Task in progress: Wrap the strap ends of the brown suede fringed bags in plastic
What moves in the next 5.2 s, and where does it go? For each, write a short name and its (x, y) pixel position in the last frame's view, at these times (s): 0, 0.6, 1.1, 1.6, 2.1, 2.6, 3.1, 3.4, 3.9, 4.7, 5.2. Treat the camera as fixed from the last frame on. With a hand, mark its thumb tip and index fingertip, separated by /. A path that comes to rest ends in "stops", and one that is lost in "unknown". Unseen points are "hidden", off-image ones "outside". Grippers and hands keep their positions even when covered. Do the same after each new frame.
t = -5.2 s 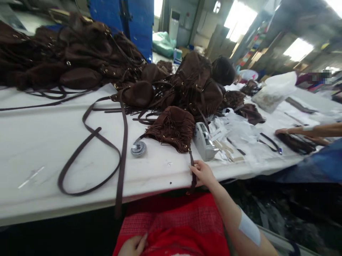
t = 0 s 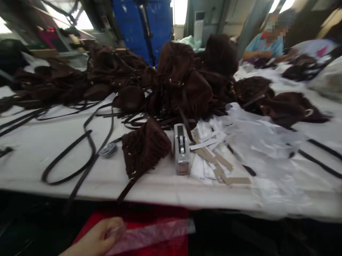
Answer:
brown suede fringed bag: (145, 148) (145, 148) (145, 148) (145, 148) (144, 144) (145, 156) (152, 153) (153, 152) (153, 153) (153, 153) (151, 160)
blue lighter: hidden hidden outside (109, 240) (123, 220) (136, 242) (129, 230) (125, 232) (125, 234) (121, 230) (124, 238)
clear plastic strip: (152, 234) (130, 249) outside outside (112, 235) outside (121, 233) (122, 231) (123, 234) (119, 235) (124, 230)
left hand: (125, 236)/(116, 244) (118, 209)/(114, 209) (124, 249)/(136, 223) (100, 244)/(113, 246) (123, 204)/(126, 204) (120, 236)/(124, 243) (113, 228)/(124, 217) (115, 227)/(126, 216) (114, 234)/(126, 221) (114, 231)/(126, 219) (110, 246)/(130, 229)

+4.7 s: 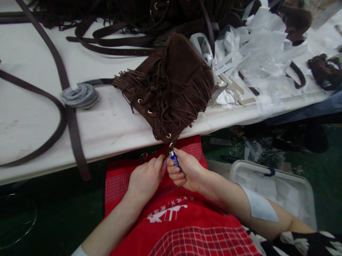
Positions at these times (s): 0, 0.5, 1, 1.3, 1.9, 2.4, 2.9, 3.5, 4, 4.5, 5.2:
brown suede fringed bag: (168, 87) (170, 95) (171, 99) (171, 97) (172, 96) (173, 97) (173, 98) (171, 98) (182, 112) (187, 108) (184, 116)
blue lighter: (174, 160) (182, 163) (181, 168) (181, 170) (178, 169) (178, 168) (177, 168) (187, 163) (225, 175) (242, 158) (238, 161)
clear plastic strip: (164, 166) (167, 162) (155, 165) (154, 164) (156, 161) (155, 160) hidden hidden hidden (223, 162) hidden
left hand: (158, 166)/(162, 156) (161, 175)/(171, 159) (159, 175)/(169, 161) (160, 173)/(168, 160) (160, 171)/(167, 159) (160, 171)/(167, 159) (158, 168)/(166, 156) (170, 168)/(172, 162) (199, 176)/(206, 161) (225, 156)/(226, 148) (227, 154)/(222, 151)
right hand: (171, 150)/(172, 164) (181, 156)/(184, 172) (179, 157)/(179, 174) (179, 160)/(180, 173) (175, 163)/(177, 173) (176, 159)/(178, 172) (175, 162)/(175, 172) (179, 158)/(177, 165) (216, 184)/(210, 181) (236, 165)/(236, 164) (242, 153)/(231, 158)

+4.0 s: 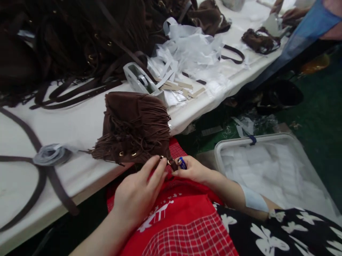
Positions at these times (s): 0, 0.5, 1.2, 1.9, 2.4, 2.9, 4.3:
brown suede fringed bag: (135, 128) (145, 121) (149, 127) (148, 126) (148, 126) (146, 124) (142, 127)
blue lighter: (182, 164) (200, 144) (203, 147) (198, 154) (199, 153) (200, 148) (194, 150)
left hand: (162, 173)/(166, 159) (185, 148)/(186, 140) (190, 145)/(186, 144) (188, 143)/(184, 145) (186, 141)/(184, 143) (181, 138)/(183, 136) (180, 143)/(181, 139)
right hand: (171, 175)/(173, 174) (195, 152)/(197, 150) (202, 139)/(197, 147) (196, 145)/(195, 155) (200, 142)/(195, 154) (200, 136)/(195, 151) (193, 141)/(191, 153)

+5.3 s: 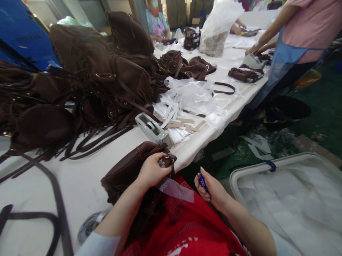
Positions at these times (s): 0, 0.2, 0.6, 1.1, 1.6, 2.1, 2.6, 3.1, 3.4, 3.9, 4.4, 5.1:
brown suede fringed bag: (131, 174) (132, 173) (135, 174) (135, 176) (136, 174) (119, 184) (115, 197) (123, 189) (110, 184) (108, 186) (110, 187) (104, 195)
blue lighter: (202, 182) (196, 177) (195, 181) (198, 188) (198, 187) (201, 166) (186, 138) stops
clear plastic strip: (175, 190) (177, 189) (184, 187) (185, 188) (185, 188) (164, 191) (152, 196) outside (128, 230) outside outside outside
left hand: (171, 166)/(171, 161) (173, 169)/(173, 163) (179, 175)/(178, 171) (180, 178)/(180, 172) (181, 179)/(181, 173) (156, 166)/(155, 159) (141, 179)/(133, 162) (114, 234)/(136, 230) (87, 219)/(100, 212) outside/(126, 240) outside outside
right hand: (200, 168)/(197, 186) (194, 164)/(193, 181) (192, 171)/(192, 186) (194, 178)/(196, 192) (195, 175)/(196, 191) (196, 161)/(196, 166) (186, 140)/(187, 132) (162, 185)/(164, 182) (154, 216)/(157, 208) outside/(145, 244) (143, 242)/(151, 239) outside

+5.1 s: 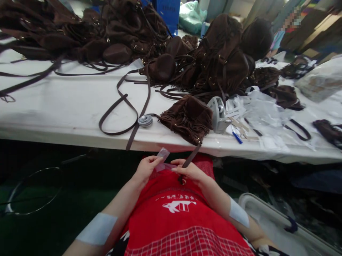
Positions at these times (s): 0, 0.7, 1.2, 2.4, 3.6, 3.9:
clear plastic strip: (164, 161) (186, 154) (183, 157) (186, 172) (186, 174) (186, 166)
left hand: (164, 159)/(163, 161) (187, 159)/(186, 159) (185, 158)/(182, 161) (190, 179)/(190, 178) (190, 167)/(190, 177) (190, 161)/(186, 171)
right hand: (174, 169)/(172, 165) (179, 165)/(179, 165) (184, 164)/(183, 169) (206, 146)/(204, 153) (201, 148)/(196, 154) (196, 149)/(193, 157)

